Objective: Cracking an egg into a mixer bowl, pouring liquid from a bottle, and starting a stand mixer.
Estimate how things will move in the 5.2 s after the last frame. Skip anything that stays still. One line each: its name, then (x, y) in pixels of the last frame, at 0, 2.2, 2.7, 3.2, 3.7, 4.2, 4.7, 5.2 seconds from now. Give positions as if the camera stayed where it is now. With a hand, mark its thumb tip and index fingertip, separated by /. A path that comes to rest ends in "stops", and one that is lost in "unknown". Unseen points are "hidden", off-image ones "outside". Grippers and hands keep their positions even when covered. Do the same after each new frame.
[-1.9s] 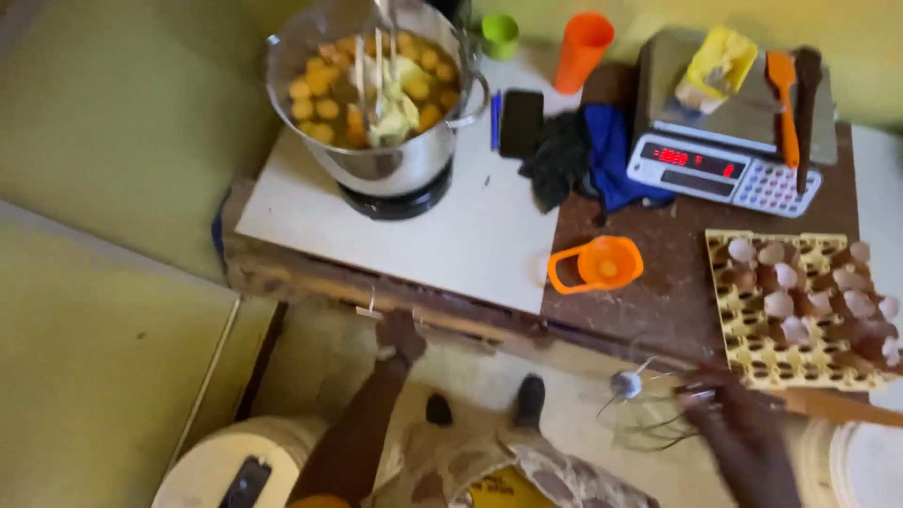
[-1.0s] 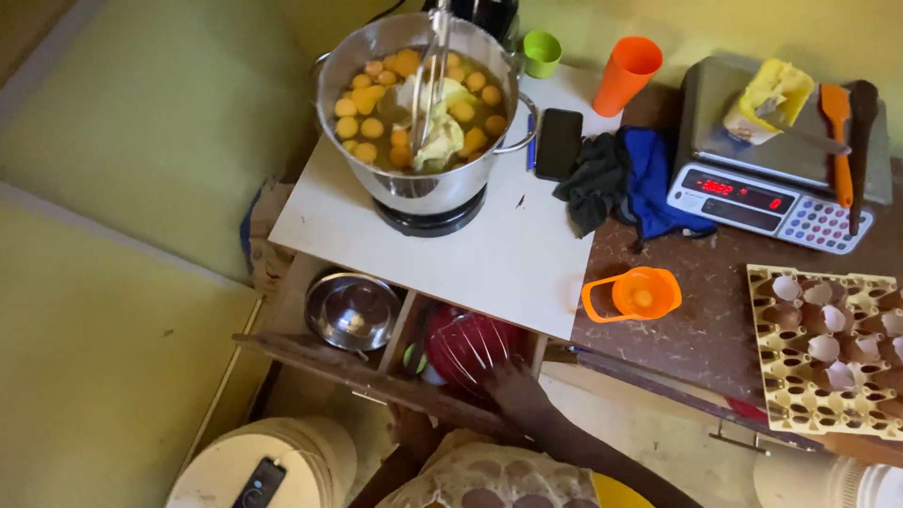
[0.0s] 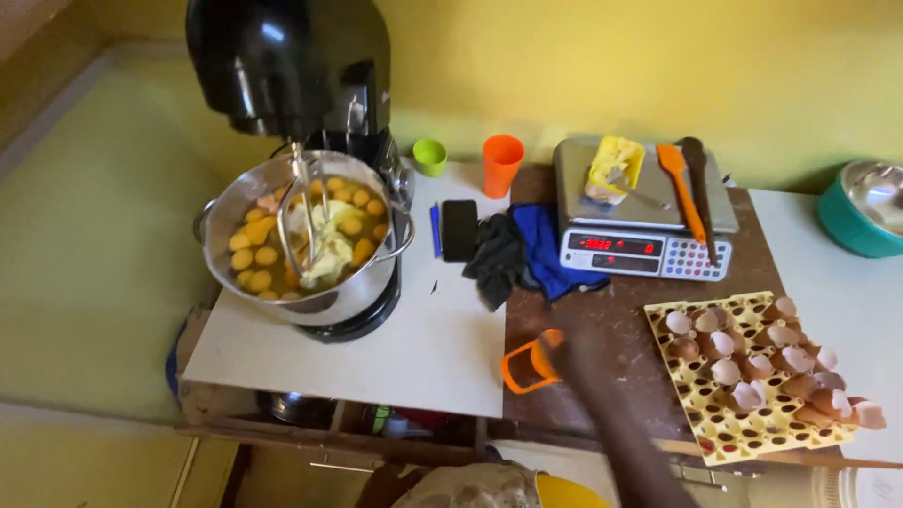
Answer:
orange measuring cup with handle: (533, 363) (206, 190) (237, 189) (209, 153) (237, 160) (249, 152) (241, 164) (253, 171)
orange spatula: (681, 188) hidden hidden (318, 225) (295, 188) (308, 192) (306, 219) (318, 205)
left hand: (429, 484)/(439, 465) (169, 235)/(159, 249) (170, 242)/(176, 228) (139, 188)/(155, 215) (162, 211)/(179, 201) (169, 209)/(171, 195) (168, 212)/(160, 205) (170, 222)/(164, 223)

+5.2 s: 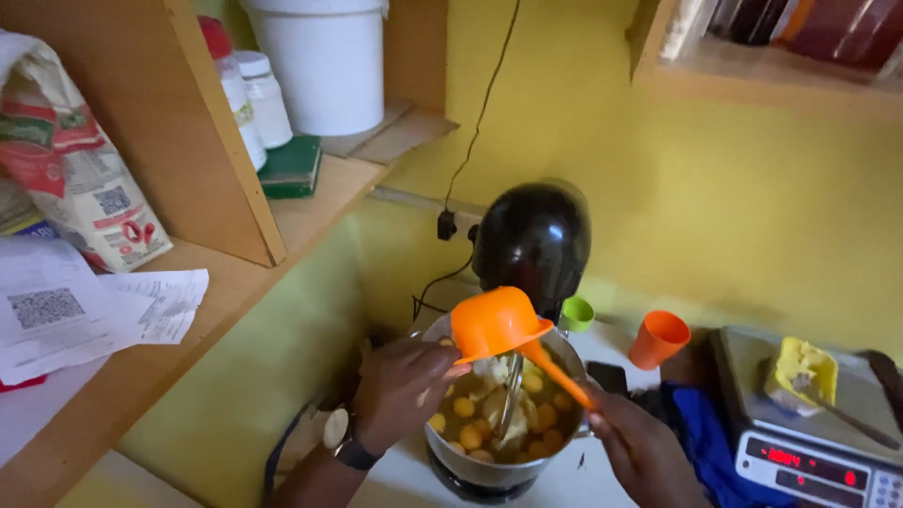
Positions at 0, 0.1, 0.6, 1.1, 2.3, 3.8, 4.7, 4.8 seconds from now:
orange measuring cup with handle: (495, 323) (482, 309) (438, 293) (468, 319) (555, 464) outside outside outside
orange spatula: (555, 370) (521, 380) (541, 348) (534, 350) (752, 502) outside (897, 420) (859, 392)
left hand: (450, 367)/(448, 368) (436, 357)/(447, 350) (395, 318)/(408, 339) (435, 370)/(440, 360) (495, 476)/(506, 501) outside (522, 503)/(523, 486) outside/(491, 506)
right hand: (590, 430)/(573, 392) (583, 428)/(561, 409) (603, 423)/(577, 386) (636, 419)/(584, 364) outside outside (864, 472)/(887, 470) (844, 447)/(860, 448)

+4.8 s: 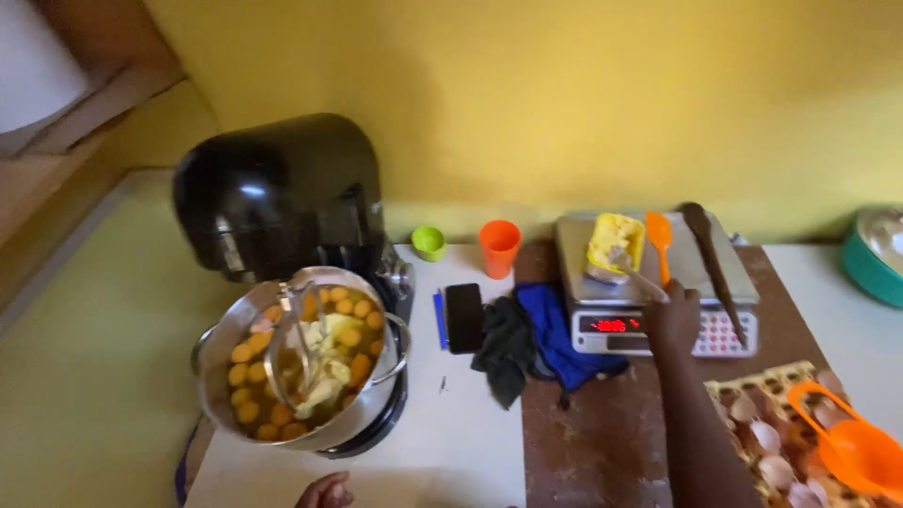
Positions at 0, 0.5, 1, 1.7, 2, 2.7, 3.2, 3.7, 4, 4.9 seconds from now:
orange spatula: (662, 247) (656, 281) stops
black stand mixer head: (278, 193) (278, 193) (299, 200) (312, 237) (309, 242) (309, 259) stops
black smartphone: (464, 317) (464, 317) (464, 317) (464, 317) (464, 317) (484, 316) (489, 336) stops
black cloth: (505, 347) (505, 347) (505, 347) (505, 347) (505, 347) (513, 347) (532, 356) stops
silver mixer control knob: (402, 275) (402, 275) (387, 275) (375, 271) (372, 263) (375, 266) (375, 266) (373, 260) (370, 250) (391, 253)
left hand: (345, 464)/(354, 453) (212, 464)/(243, 450) (270, 147)/(267, 133) (263, 274)/(249, 223) (260, 301)/(248, 257) (258, 299)/(250, 258) (260, 306)/(249, 261) (252, 300)/(261, 275) (285, 285)/(268, 249) (385, 154)/(379, 147)
right hand: (655, 299)/(667, 295) (588, 327)/(589, 342) (384, 260)/(383, 271) (372, 264)/(381, 283) (381, 276)/(394, 280) (453, 325)/(454, 309) (400, 324)/(421, 287) (406, 309)/(394, 262) (386, 288)/(390, 248) (378, 279)/(386, 249)

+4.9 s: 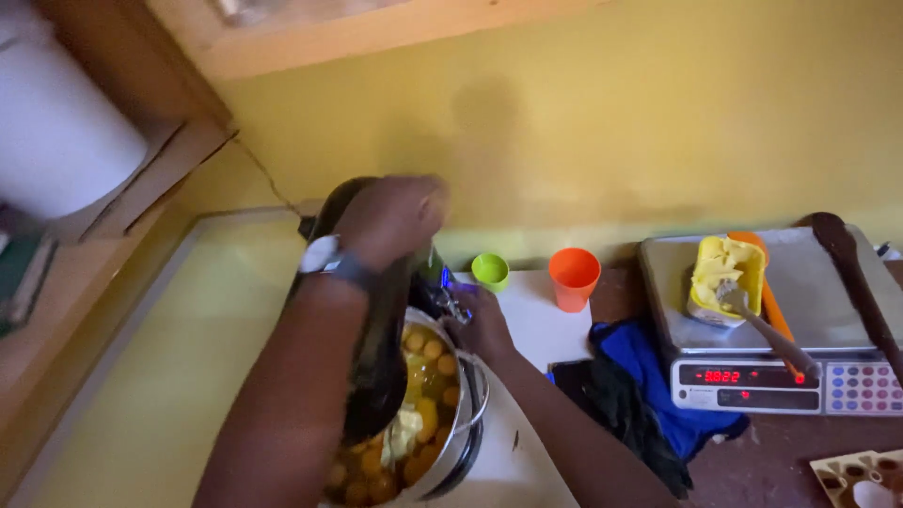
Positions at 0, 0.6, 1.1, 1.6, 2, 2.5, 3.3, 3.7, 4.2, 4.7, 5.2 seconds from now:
left hand: (447, 212)/(440, 202) (438, 209)/(440, 188) (432, 190)/(440, 175) (439, 203)/(442, 190) (442, 206)/(440, 194) (437, 204)/(439, 191) (435, 204)/(439, 191) (437, 205)/(442, 190) (438, 207)/(435, 194) (442, 208)/(440, 192) (445, 208)/(442, 192)
right hand: (443, 324)/(450, 291) (435, 325)/(451, 292) (432, 327)/(453, 291) (435, 332)/(451, 296) (438, 326)/(454, 288) (435, 327)/(452, 295) (457, 304)/(456, 303) (465, 311)/(453, 299) (464, 304)/(459, 279) stops

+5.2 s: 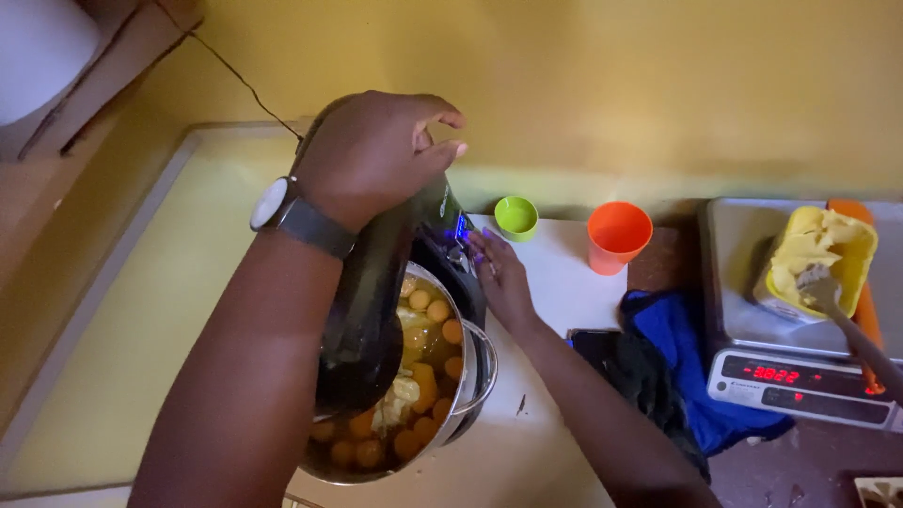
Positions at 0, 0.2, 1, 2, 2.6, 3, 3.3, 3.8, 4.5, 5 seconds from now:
right hand: (479, 256)/(475, 234) (479, 256)/(472, 237) (480, 259)/(473, 239) (481, 263)/(466, 238) (448, 278)/(467, 239) stops

